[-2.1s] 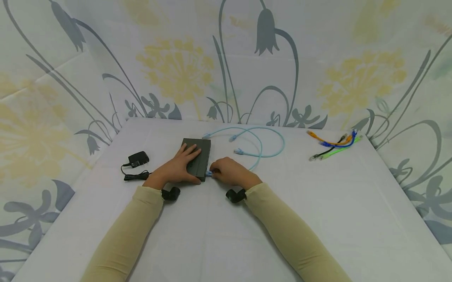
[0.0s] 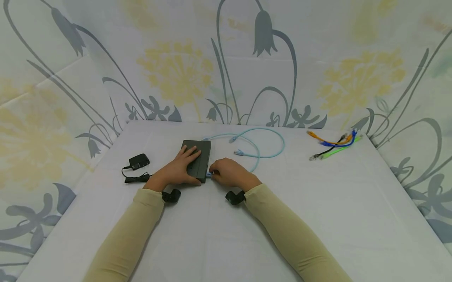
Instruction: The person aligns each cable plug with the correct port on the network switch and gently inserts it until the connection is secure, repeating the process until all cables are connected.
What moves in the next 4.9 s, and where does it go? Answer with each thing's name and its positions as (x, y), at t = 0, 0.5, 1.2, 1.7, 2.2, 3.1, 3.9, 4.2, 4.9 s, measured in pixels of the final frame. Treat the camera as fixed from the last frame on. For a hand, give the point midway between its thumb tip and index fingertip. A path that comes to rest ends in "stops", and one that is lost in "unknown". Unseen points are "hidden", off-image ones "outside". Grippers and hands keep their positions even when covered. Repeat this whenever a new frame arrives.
right hand: (213, 174) (212, 175) (212, 174) (211, 175) (214, 170) (224, 161) (232, 152) (234, 151) (239, 151)

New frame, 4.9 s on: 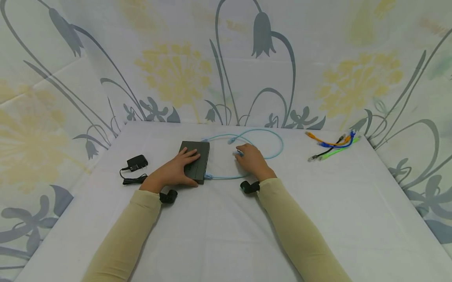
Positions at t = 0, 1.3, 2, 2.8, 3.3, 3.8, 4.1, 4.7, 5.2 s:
light blue ethernet cable: (282, 141) (282, 142) (279, 142) (278, 146) (278, 147) (276, 148) stops
right hand: (238, 151) (239, 155) (237, 156) (233, 158) (229, 159) (227, 161) (226, 162) (223, 163) (222, 165)

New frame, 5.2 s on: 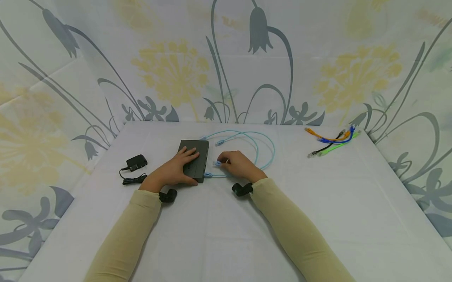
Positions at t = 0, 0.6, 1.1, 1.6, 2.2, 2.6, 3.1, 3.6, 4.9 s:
right hand: (221, 163) (219, 165) (217, 167) (214, 168) stops

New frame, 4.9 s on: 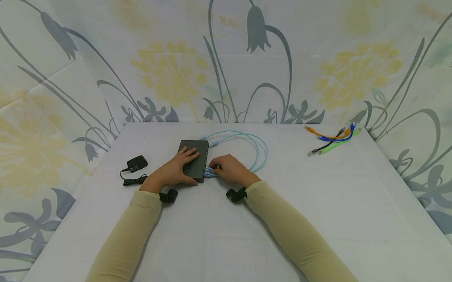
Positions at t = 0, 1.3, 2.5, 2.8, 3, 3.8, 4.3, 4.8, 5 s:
right hand: (212, 169) (213, 169) (211, 168) (211, 169) (211, 169) (215, 168) (221, 163) (230, 158) (235, 155)

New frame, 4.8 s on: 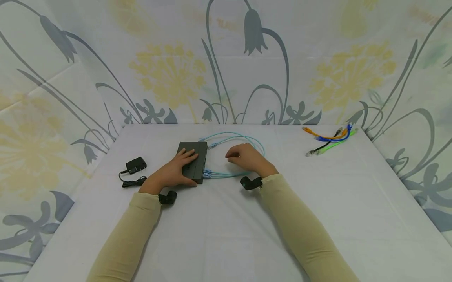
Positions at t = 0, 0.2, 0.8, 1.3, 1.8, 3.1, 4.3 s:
right hand: (229, 159) (233, 156) (246, 153) (256, 150) (269, 145) (299, 143) (312, 148)

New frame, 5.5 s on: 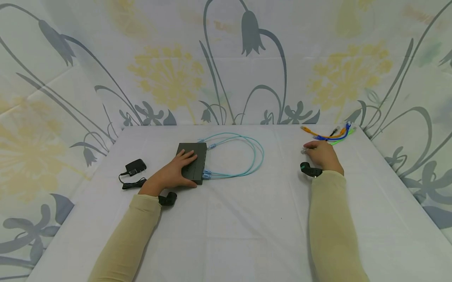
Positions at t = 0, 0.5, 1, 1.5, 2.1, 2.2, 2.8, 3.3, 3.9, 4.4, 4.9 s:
short black ethernet cable: (325, 143) (322, 144) (318, 140) (319, 133) (317, 131) (318, 130) (318, 131) (313, 132) (299, 135) (277, 126) (261, 127)
right hand: (307, 149) (307, 151) (306, 139) (310, 126) (307, 122) (308, 121) (320, 112) (314, 112) (292, 116) (275, 122) (264, 127)

